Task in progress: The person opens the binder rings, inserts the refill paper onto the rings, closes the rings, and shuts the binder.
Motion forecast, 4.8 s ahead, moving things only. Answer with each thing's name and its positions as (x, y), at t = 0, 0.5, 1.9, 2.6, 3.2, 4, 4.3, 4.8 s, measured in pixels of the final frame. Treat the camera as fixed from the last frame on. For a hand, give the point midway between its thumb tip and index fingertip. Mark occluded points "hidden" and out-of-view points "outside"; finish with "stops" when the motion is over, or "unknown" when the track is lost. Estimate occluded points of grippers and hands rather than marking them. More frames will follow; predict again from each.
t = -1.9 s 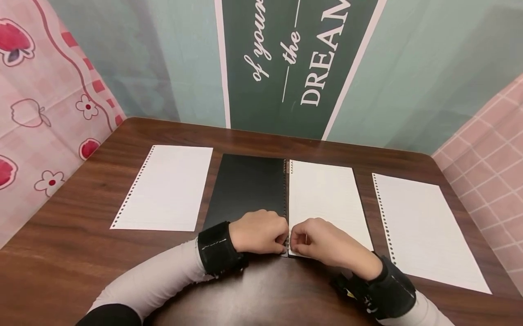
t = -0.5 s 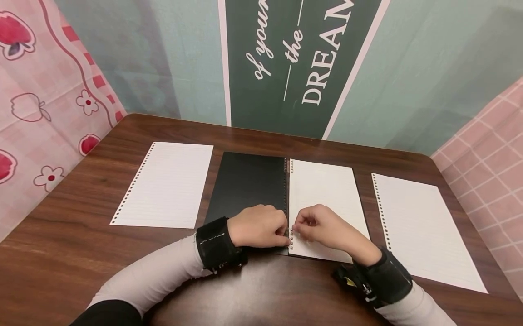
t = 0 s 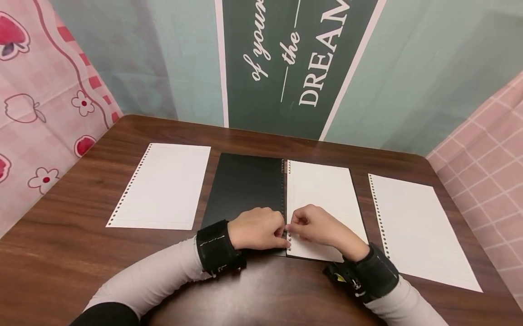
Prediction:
left hand: (286, 248) (287, 249) (283, 248) (284, 249) (288, 238) (295, 233) (299, 234) (308, 232)
right hand: (298, 234) (298, 234) (302, 233) (303, 232) (315, 221) (340, 206) (357, 199) (364, 196)

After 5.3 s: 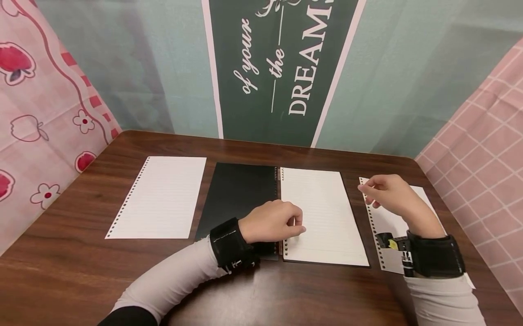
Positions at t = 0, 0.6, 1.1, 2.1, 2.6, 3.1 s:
left hand: (305, 234) (315, 235) (322, 237) (338, 235) (346, 236) (353, 236)
right hand: (368, 191) (378, 189) (387, 187) unknown

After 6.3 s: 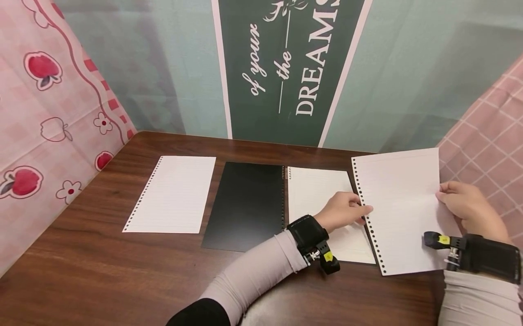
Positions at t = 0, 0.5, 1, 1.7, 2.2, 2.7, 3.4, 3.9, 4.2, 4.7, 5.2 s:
white punched refill sheet: (402, 212) (398, 210) (397, 209) (393, 205) (387, 202) (376, 200) (361, 199) (351, 199) (346, 199) (332, 201) (328, 203)
left hand: (375, 213) (372, 211) (371, 209) (364, 204) (356, 200) (345, 197) (331, 193) (323, 192) (316, 191) (303, 192) (300, 194)
right hand: (450, 193) (447, 191) (446, 192) (438, 188) (429, 187) (418, 186) (404, 187) (393, 188) (386, 189) (372, 193) (368, 195)

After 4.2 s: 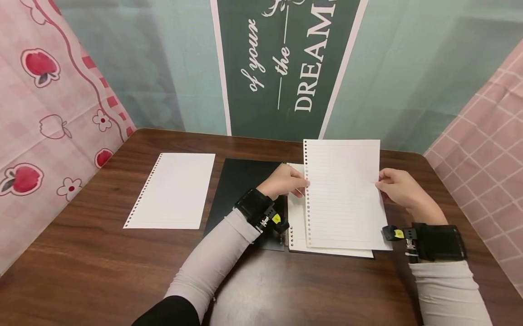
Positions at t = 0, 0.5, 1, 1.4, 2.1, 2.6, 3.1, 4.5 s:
white punched refill sheet: (344, 194) (331, 197) (327, 198) (327, 199) (327, 199) (327, 199) (326, 200) (325, 205)
left hand: (315, 187) (302, 188) (299, 190) (300, 192) (298, 193) (298, 193) (297, 194) (294, 192)
right hand: (384, 184) (370, 188) (366, 190) (366, 192) (366, 191) (366, 192) (365, 193) (363, 195)

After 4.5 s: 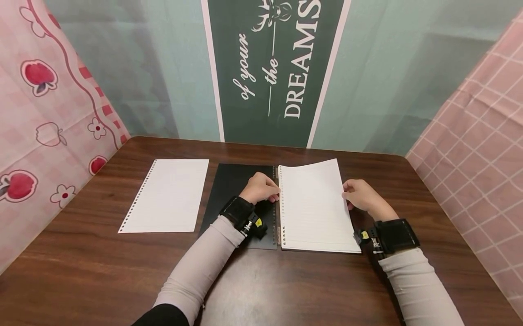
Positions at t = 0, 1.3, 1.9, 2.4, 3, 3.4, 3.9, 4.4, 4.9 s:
left hand: (285, 193) (286, 175) (287, 176) (286, 176) (285, 177) (290, 173) (266, 164) (196, 162) (153, 174)
right hand: (349, 195) (348, 195) (350, 193) (344, 188) (337, 204) (336, 201) (340, 192) (330, 182) (315, 176)

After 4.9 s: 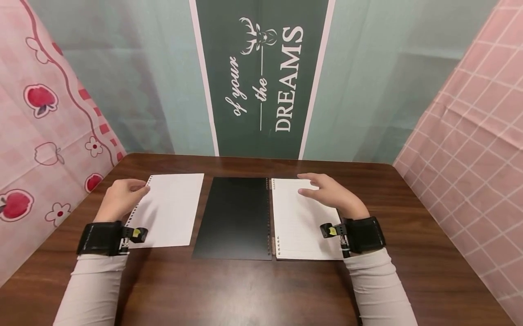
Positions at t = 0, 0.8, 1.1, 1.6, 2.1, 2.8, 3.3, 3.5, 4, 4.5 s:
left hand: (149, 187) (136, 198) (138, 201) (143, 206) (144, 207) (144, 207) (142, 205) stops
right hand: (304, 185) (278, 186) (267, 190) (252, 189) (236, 192) (221, 197) (209, 197) stops

